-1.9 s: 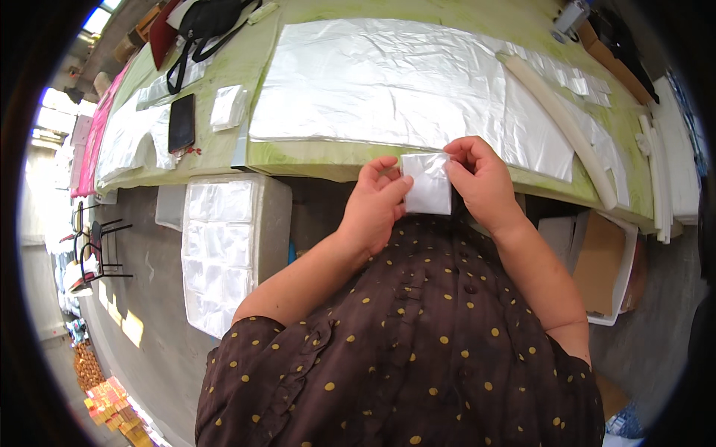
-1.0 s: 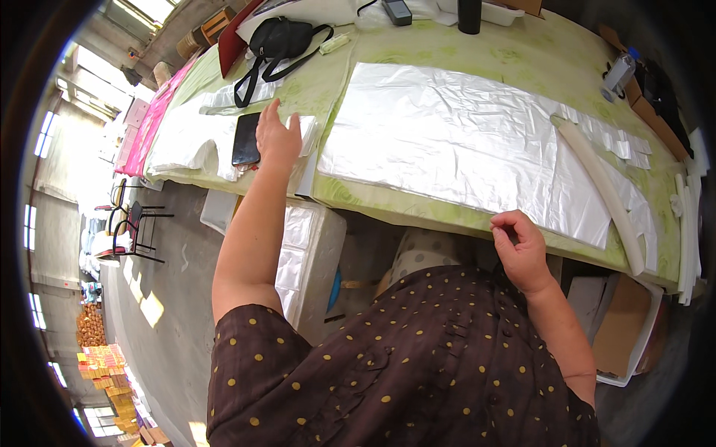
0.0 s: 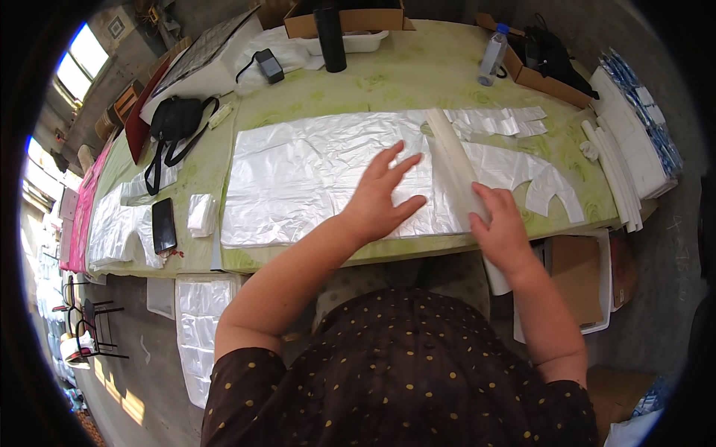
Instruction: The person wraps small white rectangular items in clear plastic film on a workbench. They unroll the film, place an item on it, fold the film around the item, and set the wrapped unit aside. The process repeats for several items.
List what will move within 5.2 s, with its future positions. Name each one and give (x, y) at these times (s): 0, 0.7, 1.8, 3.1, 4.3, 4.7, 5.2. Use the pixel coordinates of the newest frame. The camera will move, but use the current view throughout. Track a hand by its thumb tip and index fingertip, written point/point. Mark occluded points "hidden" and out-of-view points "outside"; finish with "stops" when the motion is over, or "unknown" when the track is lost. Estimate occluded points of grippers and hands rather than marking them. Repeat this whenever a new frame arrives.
white foam tube: (465, 192) (425, 183) (408, 193) stops
thin clear plastic bag: (375, 173) (375, 173) (377, 191) (376, 190) (376, 186) (354, 181) (335, 177)
left hand: (418, 202)/(419, 158) (421, 179)/(426, 155) (464, 194)/(460, 190) (472, 180)/(463, 171) (459, 150)/(445, 132) (312, 172)/(298, 157) (388, 212)/(388, 180)
right hand: (475, 219)/(477, 186) (429, 248)/(427, 215) (484, 246)/(483, 234) (484, 171)/(498, 135) (486, 168)/(505, 138) (495, 167)/(506, 144) (481, 186)/(480, 168)

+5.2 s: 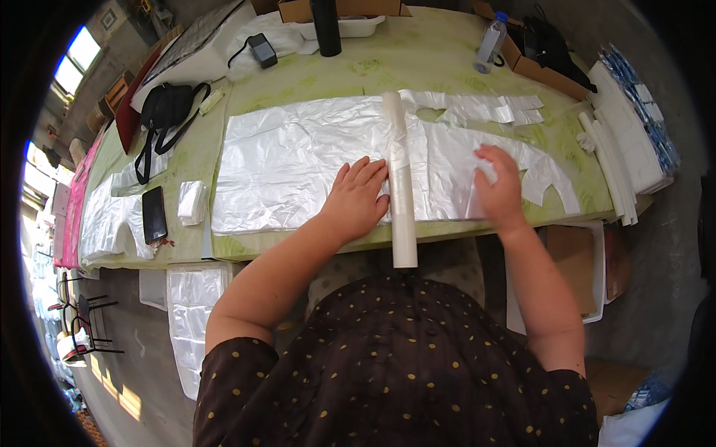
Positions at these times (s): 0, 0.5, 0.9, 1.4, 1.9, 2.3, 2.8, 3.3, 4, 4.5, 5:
white foam tube: (399, 177) (391, 176) (374, 179) (356, 181) (353, 180) (354, 179) (347, 170) (298, 175) (297, 175) (306, 174) (306, 171)
thin clear plastic bag: (330, 162) (321, 160) (308, 162) (298, 160) (294, 163) (293, 162) (282, 162) (263, 163) (259, 173) (262, 167) (271, 171)
left hand: (383, 197)/(384, 165) (387, 170)/(399, 153) (388, 180)/(389, 157) (346, 199)/(357, 172) (344, 199)/(354, 176) (346, 192)/(358, 172) (334, 170)/(346, 148) (304, 199)/(298, 189) (227, 175)/(231, 173) (315, 195)/(309, 160) (259, 197)/(253, 185)
right hand: (479, 173)/(479, 155) (391, 214)/(385, 200) (413, 206)/(408, 189) (380, 129)/(391, 110) (555, 133)/(576, 130) (424, 155)/(435, 130) (330, 217)/(318, 195) (397, 260)/(391, 253) (406, 265)/(400, 260) stops

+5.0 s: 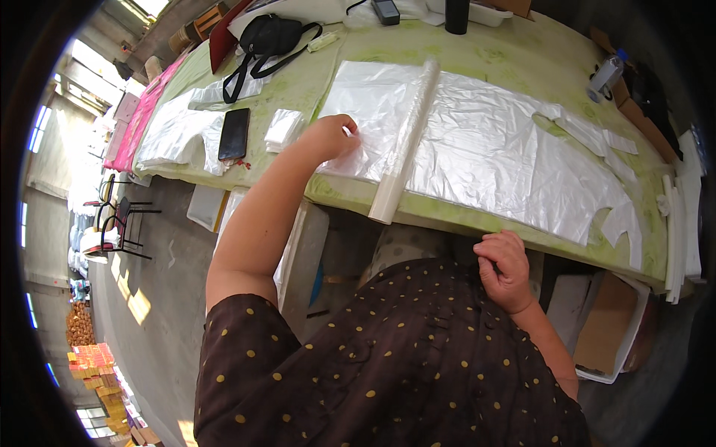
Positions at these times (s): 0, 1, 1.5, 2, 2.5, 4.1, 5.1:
white foam tube: (409, 136) (410, 137) (384, 126) (366, 112) (356, 98) (475, 161) (476, 201)
thin clear plastic bag: (375, 125) (382, 121) (365, 114) (361, 106) (357, 98) (474, 152) (470, 188)
left hand: (355, 146)/(351, 133) (390, 159)/(388, 110) (357, 154)/(374, 138) (347, 144)/(356, 109) (370, 132)/(356, 94) (476, 134)/(436, 99) (435, 100)/(436, 100)
right hand: (481, 258)/(480, 252) (478, 262)/(474, 257) (479, 263)/(476, 258) (479, 265)/(477, 261) (481, 264)/(478, 257) (476, 281)/(502, 224) (492, 301)/(510, 247)

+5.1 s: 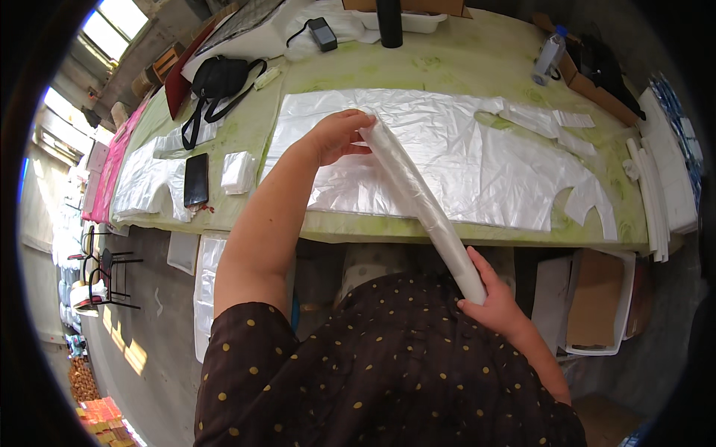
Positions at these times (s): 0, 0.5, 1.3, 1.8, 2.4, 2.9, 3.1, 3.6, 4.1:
white foam tube: (427, 210) (440, 224) (493, 298) (481, 200) (481, 136) (489, 142) stops
thin clear plastic bag: (418, 199) (421, 197) (416, 172) (424, 188) (427, 172) (436, 191) (436, 215) (438, 221) (440, 221)
left hand: (373, 119)/(376, 118) (373, 120)/(380, 124) (405, 108)/(400, 99) (425, 270)/(439, 200) (408, 239)/(441, 200) (408, 236)/(439, 199) (411, 233)/(437, 192) (417, 232)/(433, 205) (421, 226)/(435, 201)
right hand: (462, 304)/(470, 248) (463, 301)/(475, 245) (516, 370)/(522, 339) (530, 279)/(536, 245) (501, 197)/(499, 166) (454, 240)/(439, 219) (452, 242)/(446, 237) (455, 238)/(441, 221) (447, 241)/(440, 232)

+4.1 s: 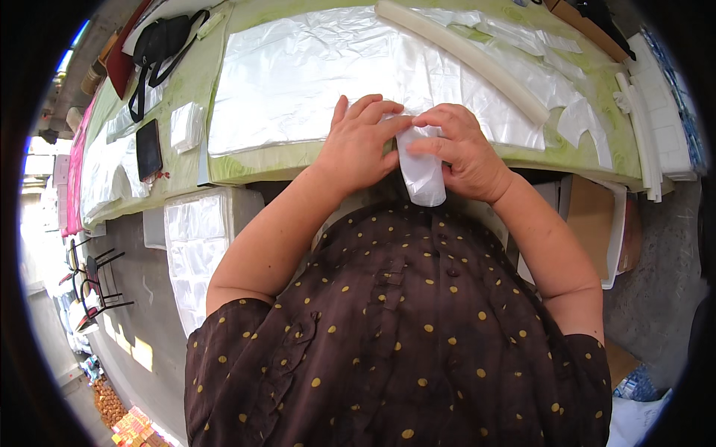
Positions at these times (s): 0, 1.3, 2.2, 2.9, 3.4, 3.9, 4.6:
thin clear plastic bag: (418, 140) (408, 99) (423, 126) (415, 97) (415, 94) (411, 95) (404, 189)
left hand: (397, 148)/(410, 118) (398, 135)/(391, 82) (400, 169)/(422, 124) (401, 112)/(393, 88) (409, 114)/(407, 69) (419, 178)/(415, 144) (395, 183)/(399, 171)
right hand: (429, 162)/(420, 151) (415, 91)/(423, 95) (449, 137)/(436, 117) (432, 108)/(439, 111) (432, 104)/(437, 100) (429, 106)/(420, 78) (421, 169)/(424, 155)

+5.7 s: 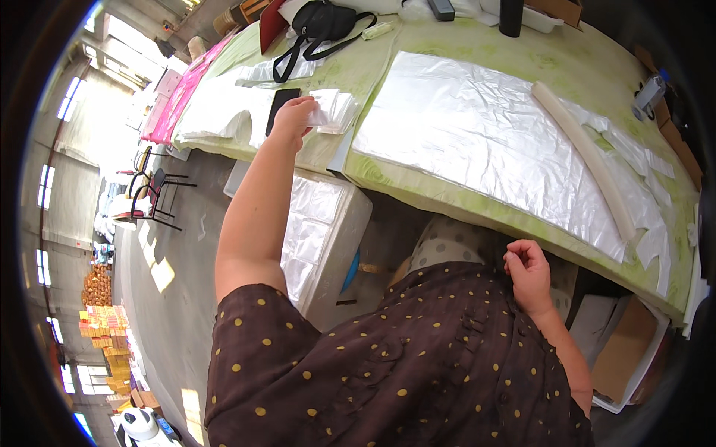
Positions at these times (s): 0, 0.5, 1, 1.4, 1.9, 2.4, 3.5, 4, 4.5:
thin clear plastic bag: (323, 107) (340, 115) hidden hidden hidden hidden hidden hidden hidden
stack of folded plastic bags: (339, 115) (341, 121) (346, 108) (431, 132) (460, 174) (252, 216) (260, 271) stops
left hand: (315, 104)/(311, 98) (341, 118)/(333, 122) (350, 105)/(333, 96) (433, 147)/(418, 109) (460, 191)/(456, 146) (251, 217)/(261, 208) (245, 276)/(247, 263) (240, 271)/(232, 266) (267, 247)/(260, 239)
right hand: (508, 255)/(509, 249) (509, 257)/(509, 251) (510, 259)/(511, 252) (500, 214)/(515, 166) (464, 198)/(479, 148) (493, 219)/(495, 184) (491, 218)/(484, 195) (488, 220)/(480, 201) (484, 224)/(477, 208)

